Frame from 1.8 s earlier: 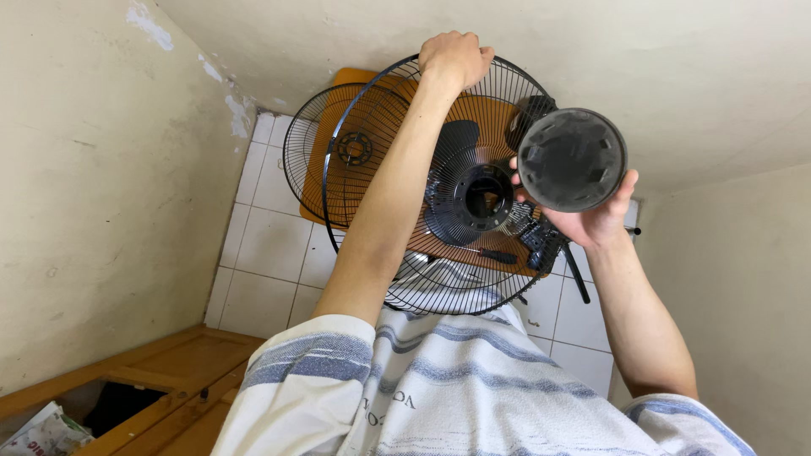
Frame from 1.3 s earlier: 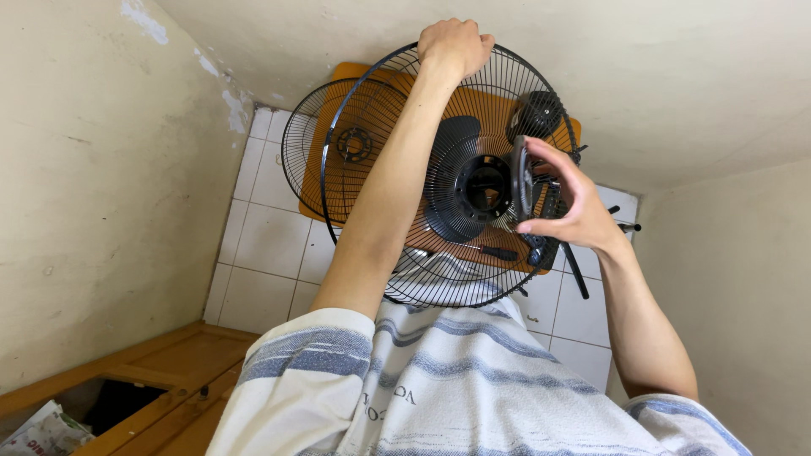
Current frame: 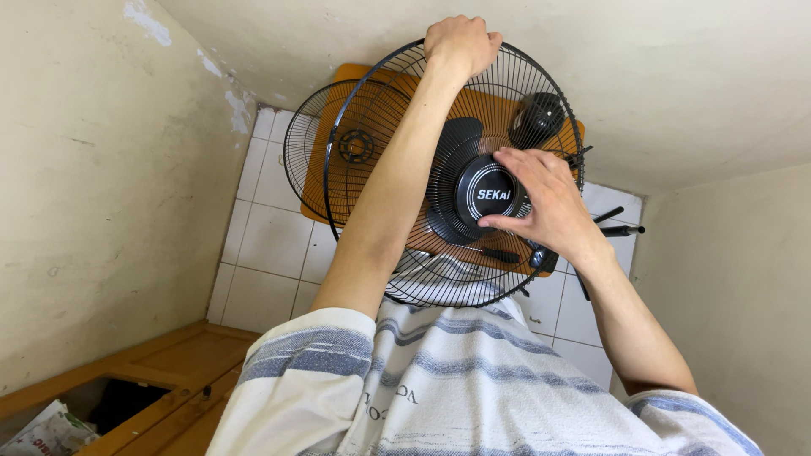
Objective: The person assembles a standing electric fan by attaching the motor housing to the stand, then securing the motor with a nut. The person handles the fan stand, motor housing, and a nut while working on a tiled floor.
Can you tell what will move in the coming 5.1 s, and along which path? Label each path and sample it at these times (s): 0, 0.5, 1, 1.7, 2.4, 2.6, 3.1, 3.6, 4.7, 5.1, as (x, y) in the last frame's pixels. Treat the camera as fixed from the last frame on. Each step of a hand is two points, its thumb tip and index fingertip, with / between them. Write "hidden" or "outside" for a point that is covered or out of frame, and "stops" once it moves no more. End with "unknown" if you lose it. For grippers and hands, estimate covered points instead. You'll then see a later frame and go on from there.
black wire front fan grille: (455, 174) (455, 173) (461, 163) (416, 131) (448, 173) (450, 167) (517, 148) (478, 110) (386, 158) (361, 155)
round black SEKAI center cap: (490, 194) (497, 196) (502, 209) hidden hidden hidden (510, 204) (492, 191) (386, 158) (355, 142)
left hand: (492, 30)/(469, 48) (496, 30)/(471, 53) outside/(493, 14) outside/(741, 67) outside/(706, 166) outside/(679, 138) (638, 24)/(566, 44) outside (302, 168)/(281, 174) (293, 155)/(275, 173)
right hand: (484, 227)/(500, 155) (489, 226)/(509, 159) (496, 231)/(517, 163) (554, 220)/(572, 233) (554, 219)/(592, 222) (544, 223)/(582, 215) (499, 204)/(618, 145) (545, 156)/(621, 116) (491, 130)/(480, 149) (421, 126)/(452, 128)

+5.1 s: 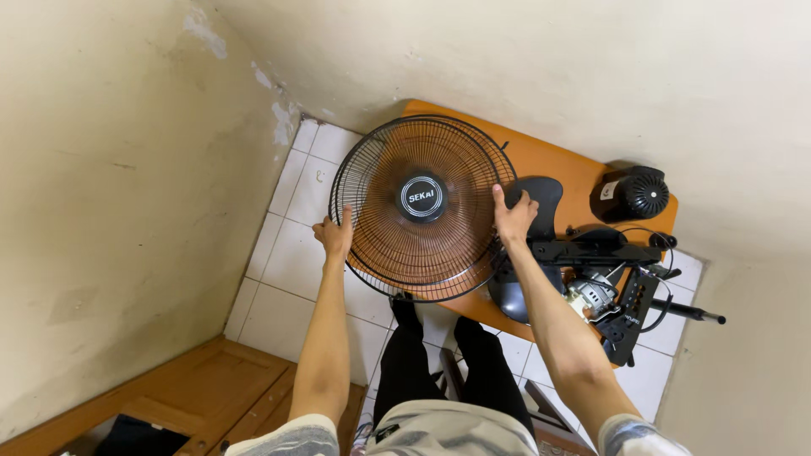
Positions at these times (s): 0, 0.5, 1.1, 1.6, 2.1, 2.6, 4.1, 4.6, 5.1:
black plastic collar nut: (663, 241) (663, 241) (663, 241) (663, 241) (663, 241) (663, 241) (723, 254) (746, 287) (799, 304)
left hand: (352, 203)/(327, 215) (354, 207)/(328, 213) (371, 216)/(337, 207) (410, 222)/(390, 198) (495, 226)/(487, 192) (598, 259)/(597, 224) (731, 263)/(730, 252) (764, 286)/(750, 279) (801, 305)/(801, 298)
right hand: (495, 187)/(526, 190) (483, 195)/(505, 189) (474, 202)/(498, 191) (470, 209)/(487, 191) (517, 230)/(534, 203) (612, 261)/(635, 240) (740, 267)/(732, 263) (769, 308)/(763, 297) outside

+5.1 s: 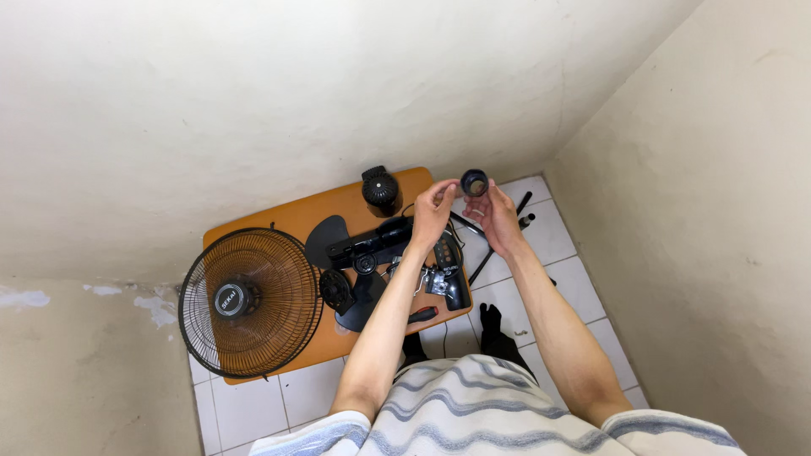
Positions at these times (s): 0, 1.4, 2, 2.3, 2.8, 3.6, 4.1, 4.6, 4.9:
black plastic collar nut: (474, 184) (513, 211) (537, 206) (573, 193) (612, 184) (653, 174) (649, 175) (672, 182) (672, 186)
left hand: (455, 188)/(460, 182) (518, 215)/(504, 212) (544, 212)/(531, 206) (589, 204)/(568, 189) (646, 192)/(625, 174) (675, 188)/(671, 163) (671, 192)/(670, 181) (699, 199)/(696, 182) (692, 199)/(687, 179)
right hand: (494, 182)/(473, 189) (541, 213)/(529, 209) (564, 213)/(554, 207) (605, 197)/(591, 192) (648, 189)/(638, 177) (686, 174)/(667, 167) (685, 187)/(667, 169) (708, 183)/(676, 178) (714, 187)/(682, 177)

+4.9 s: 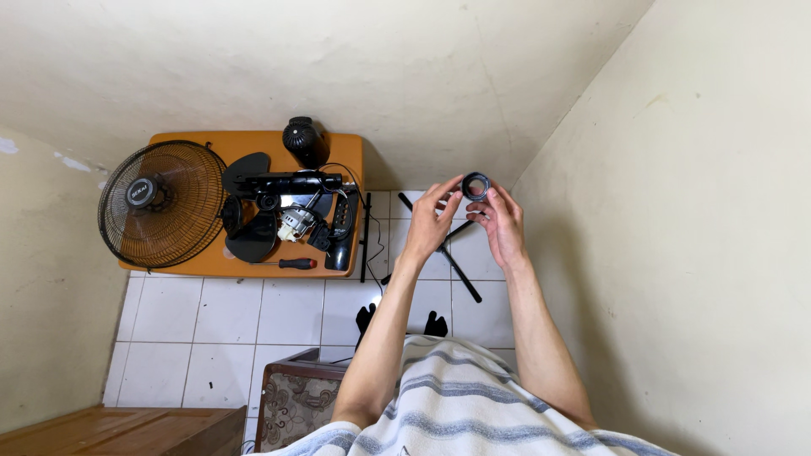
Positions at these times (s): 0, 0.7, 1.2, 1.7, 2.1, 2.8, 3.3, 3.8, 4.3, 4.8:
right hand: (493, 190)/(481, 178) (505, 191)/(490, 181) (482, 198)/(492, 179) (476, 195)/(486, 174) (478, 188)/(475, 181) (469, 203)/(479, 177) (483, 196)/(477, 183) (475, 204)/(485, 184) (467, 214)/(479, 186) (459, 210)/(471, 183)

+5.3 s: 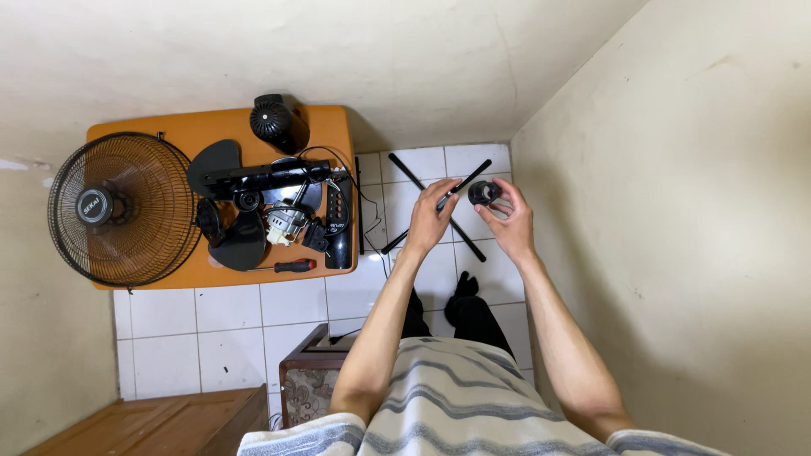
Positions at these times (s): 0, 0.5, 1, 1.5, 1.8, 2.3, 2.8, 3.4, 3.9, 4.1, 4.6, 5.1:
black plastic collar nut: (483, 194) (472, 192) (456, 201) (453, 207) (451, 208) (453, 204) stops
left hand: (458, 196)/(460, 178) (461, 201)/(459, 185) (448, 208)/(444, 200) (444, 210)/(443, 204) (441, 212)/(442, 207) (444, 207)/(444, 203) (444, 209)/(444, 201) (441, 206)/(442, 200) (445, 207)/(442, 200) (441, 207)/(442, 197) (446, 211)/(443, 200) (439, 208)/(442, 197)
right hand: (478, 207)/(494, 178) (470, 206)/(480, 178) (457, 214)/(460, 191) (453, 218)/(457, 198) (452, 218)/(454, 201) (455, 214)/(456, 196) (458, 212)/(458, 196) (465, 214)/(458, 211) (461, 211)/(455, 195) (461, 207)/(458, 198) stops

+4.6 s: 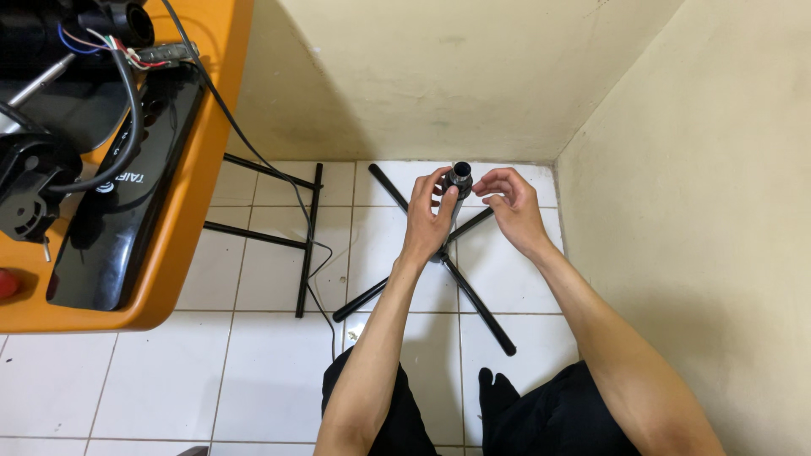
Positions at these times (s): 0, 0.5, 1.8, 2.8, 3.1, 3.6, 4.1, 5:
left hand: (454, 190)/(449, 172) (441, 179)/(447, 165) (429, 181)/(440, 179) (446, 186)/(442, 171) (442, 186)/(444, 171) (446, 190)/(447, 171) (445, 190)/(447, 174) (457, 207)/(453, 176)
right hand: (491, 196)/(483, 179) (485, 198)/(475, 182) (484, 200)/(479, 165) (477, 214)/(470, 174) (466, 202)/(470, 168) (462, 200)/(467, 167) (461, 202)/(466, 164) (453, 196)/(467, 161)

